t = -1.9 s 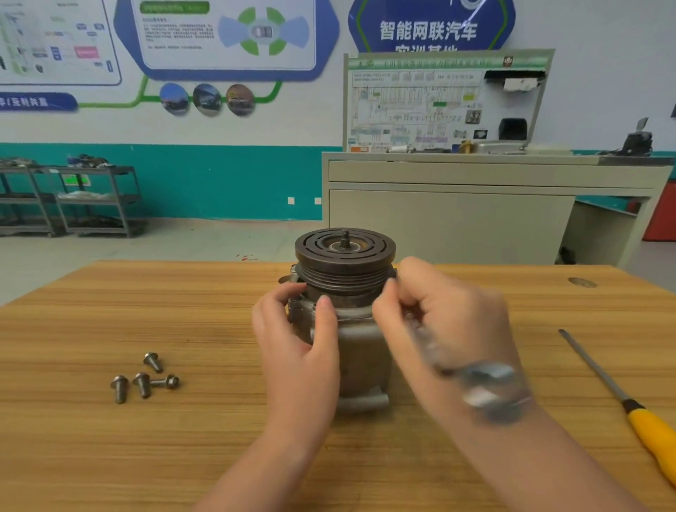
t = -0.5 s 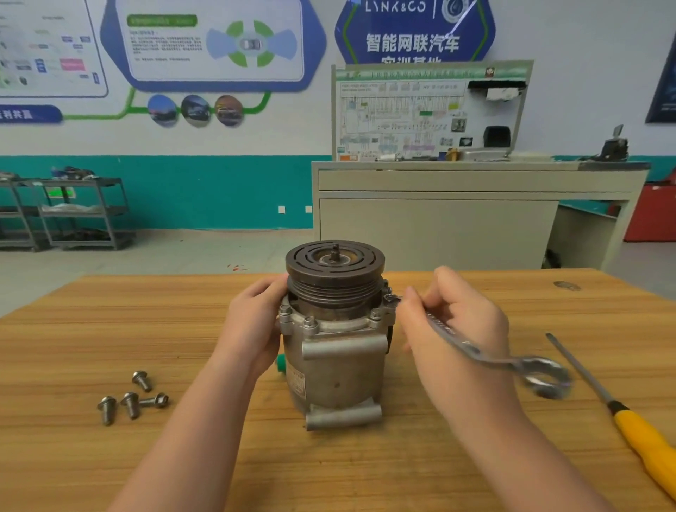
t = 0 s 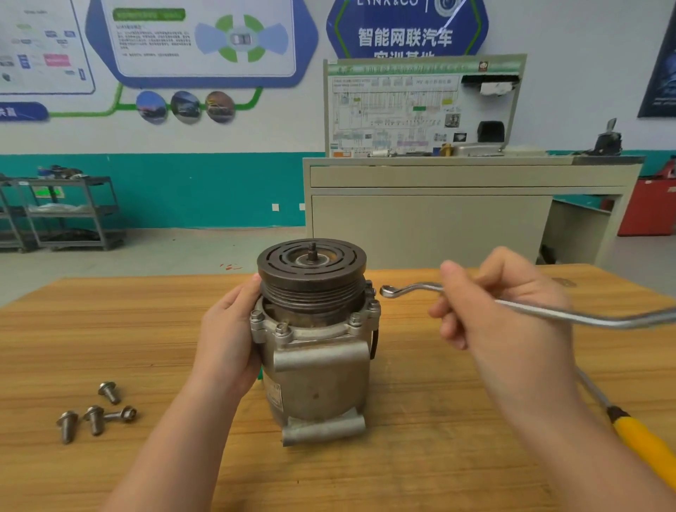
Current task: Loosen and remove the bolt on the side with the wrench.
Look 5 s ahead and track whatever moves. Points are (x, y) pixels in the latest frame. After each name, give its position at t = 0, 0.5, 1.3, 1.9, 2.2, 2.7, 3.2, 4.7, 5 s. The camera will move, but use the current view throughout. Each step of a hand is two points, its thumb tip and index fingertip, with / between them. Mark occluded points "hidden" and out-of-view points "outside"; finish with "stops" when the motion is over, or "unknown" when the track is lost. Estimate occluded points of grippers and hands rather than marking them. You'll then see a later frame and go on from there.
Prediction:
silver offset ring wrench: (518, 306) (451, 354) (401, 256) (427, 338) (357, 397) (401, 268) (444, 316) (445, 343) (414, 374)
left hand: (262, 284)/(281, 279) (260, 286)/(279, 280) (250, 285)/(264, 268) (254, 286)/(267, 272) (251, 288)/(263, 271) (249, 285)/(263, 273) (253, 283)/(265, 271) (202, 296)/(248, 280) (207, 300)/(246, 283)
right hand: (441, 261)/(465, 304) (389, 285)/(421, 337) (383, 236)/(395, 254) (354, 294)/(398, 335) (327, 327)/(347, 369) (377, 258)/(385, 272) (365, 284)/(407, 317) (367, 286)/(392, 338) (333, 274)/(379, 348)

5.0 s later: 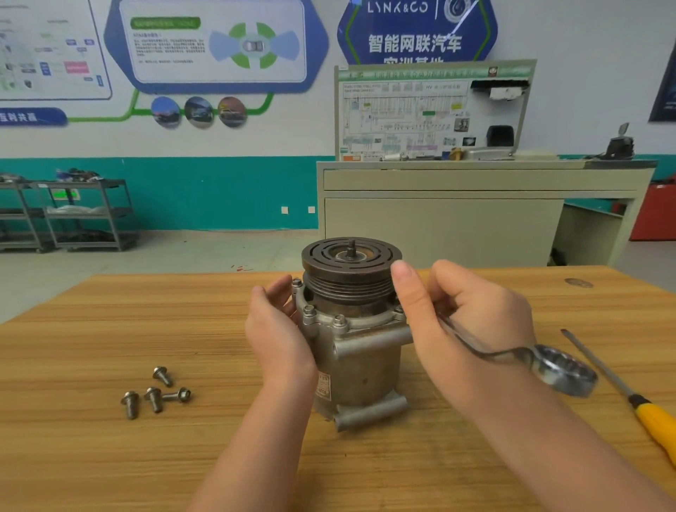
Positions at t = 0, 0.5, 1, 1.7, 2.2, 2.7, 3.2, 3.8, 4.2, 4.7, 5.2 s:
silver offset ring wrench: (473, 344) (513, 351) (535, 275) (504, 345) (511, 286) (509, 313) (419, 361) (509, 309) (448, 325) (408, 316) (520, 311)
left hand: (257, 291)/(291, 276) (293, 282)/(298, 268) (297, 267)/(320, 263) (276, 285)/(287, 267) (280, 278)/(291, 266) (286, 268)/(299, 258) (286, 282)/(284, 267) (284, 287)/(289, 272) (283, 282)/(284, 270) (381, 287)/(341, 206) (407, 307)/(335, 219)
right hand: (400, 261)/(438, 325) (416, 284)/(435, 322) (497, 235)/(513, 271) (429, 281)/(450, 328) (431, 275)/(465, 283) (441, 263)/(455, 313) (391, 302)/(409, 335) (420, 263)/(450, 301) (396, 277)/(431, 319) (370, 279)/(403, 313) (415, 289)/(453, 296)

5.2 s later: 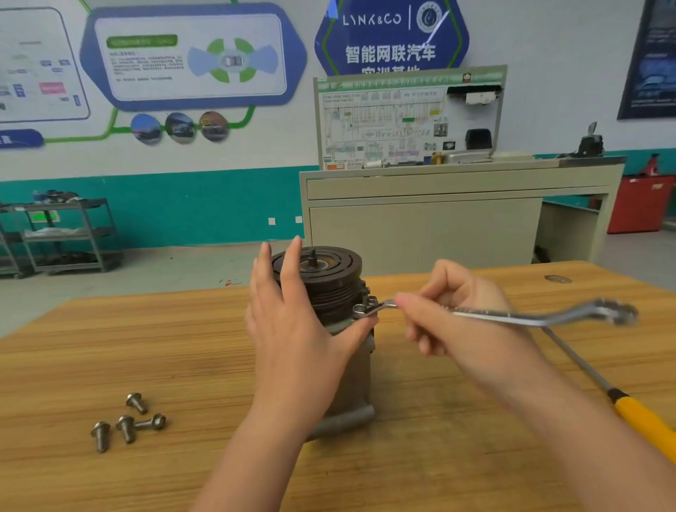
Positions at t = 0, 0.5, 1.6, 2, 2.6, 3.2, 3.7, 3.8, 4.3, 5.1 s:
silver offset ring wrench: (486, 315) (495, 269) (283, 342) (463, 353) (481, 331) (512, 299) (533, 301) (534, 303) (500, 358) (464, 381)
metal compressor with pulley: (327, 340) (323, 338) (312, 341) (318, 339) (333, 336) (357, 335) (366, 334) stops
left hand: (380, 316)/(302, 231) (368, 317)/(305, 228) (339, 298)/(287, 241) (383, 320)/(271, 255) (378, 357)/(285, 266) (332, 326)/(332, 321) (346, 320)/(336, 312) (341, 325)/(347, 315) (345, 320)/(345, 325) (349, 324)/(341, 323)
right hand: (384, 298)/(420, 303) (422, 234)/(446, 279) (300, 271)/(319, 302) (377, 310)/(416, 327) (412, 289)/(432, 332) (468, 257)/(495, 285) (480, 257)/(488, 298) (476, 256)/(485, 295) (428, 296)/(449, 334) (390, 315)/(423, 350)

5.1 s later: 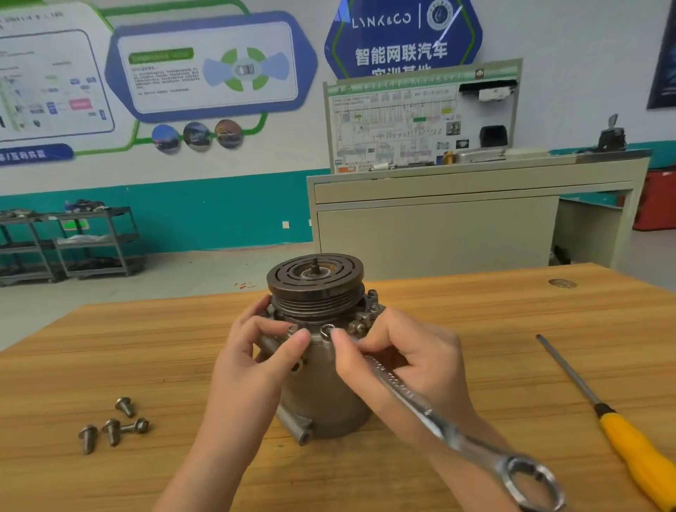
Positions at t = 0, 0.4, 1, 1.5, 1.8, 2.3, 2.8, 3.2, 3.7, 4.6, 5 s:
silver offset ring wrench: (407, 397) (358, 412) (385, 402) (449, 325) (444, 344) (439, 332) (428, 393) (442, 339) (347, 367) (347, 373) (358, 383)
left hand: (305, 336)/(303, 334) (296, 339)/(303, 331) (317, 326)/(289, 332) (308, 332)/(308, 325) (312, 330)/(294, 334) (310, 327)/(297, 332) (301, 333)/(299, 332) (305, 327)/(303, 328) (302, 327)/(303, 323) (310, 329)/(299, 337) (315, 342)/(249, 287)
right hand: (336, 328)/(372, 364) (298, 346)/(357, 381) (322, 337)/(360, 367) (397, 294)/(376, 329) (405, 299)/(367, 325) (381, 284)/(369, 335) (364, 307)/(366, 363) (357, 292)/(381, 342) (302, 304)/(321, 352) (291, 308)/(309, 357) (296, 315)/(301, 353)

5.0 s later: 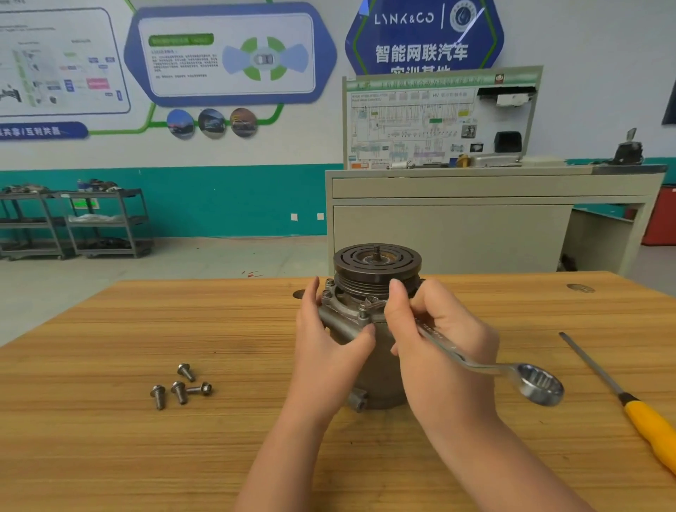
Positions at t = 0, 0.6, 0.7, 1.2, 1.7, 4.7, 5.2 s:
silver offset ring wrench: (449, 348) (484, 314) (478, 299) (473, 283) (513, 330) (471, 283) (441, 281)
left hand: (380, 320)/(317, 268) (383, 323)/(371, 316) (383, 318)/(378, 310) (382, 314)/(379, 320) (385, 308)/(368, 308) (381, 316)/(378, 308) (377, 317)/(376, 310)
right hand: (393, 291)/(392, 323) (408, 288)/(410, 300) (417, 288)/(423, 292) (412, 277)/(433, 287) (444, 273)/(453, 317) (414, 277)/(428, 282) (378, 264)/(398, 299)

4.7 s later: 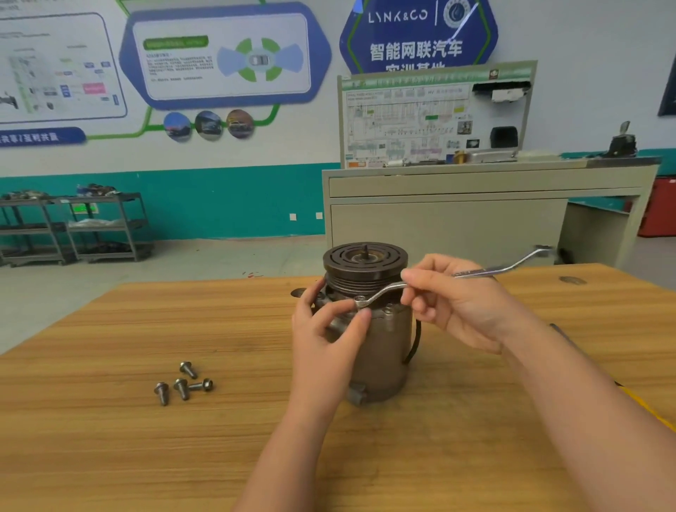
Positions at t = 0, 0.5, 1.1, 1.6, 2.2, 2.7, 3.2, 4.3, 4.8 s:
silver offset ring wrench: (454, 277) (424, 276) (460, 335) (467, 298) (505, 317) (503, 330) (503, 329) (510, 331) (503, 333)
left hand: (372, 311)/(368, 303) (368, 312)/(367, 305) (369, 315)/(360, 305) (374, 302)/(360, 315) (372, 302)/(355, 312) (370, 304)/(363, 311) (370, 305)/(368, 301) (372, 300)/(359, 302) (371, 303)/(369, 303)
right hand: (401, 273)/(414, 277) (366, 261)/(383, 293) (385, 296)/(396, 310) (382, 275)/(396, 279) (467, 284)/(464, 308) (451, 293)/(455, 316) (453, 294)/(456, 315) (462, 296)/(466, 314) (453, 296)/(459, 317)

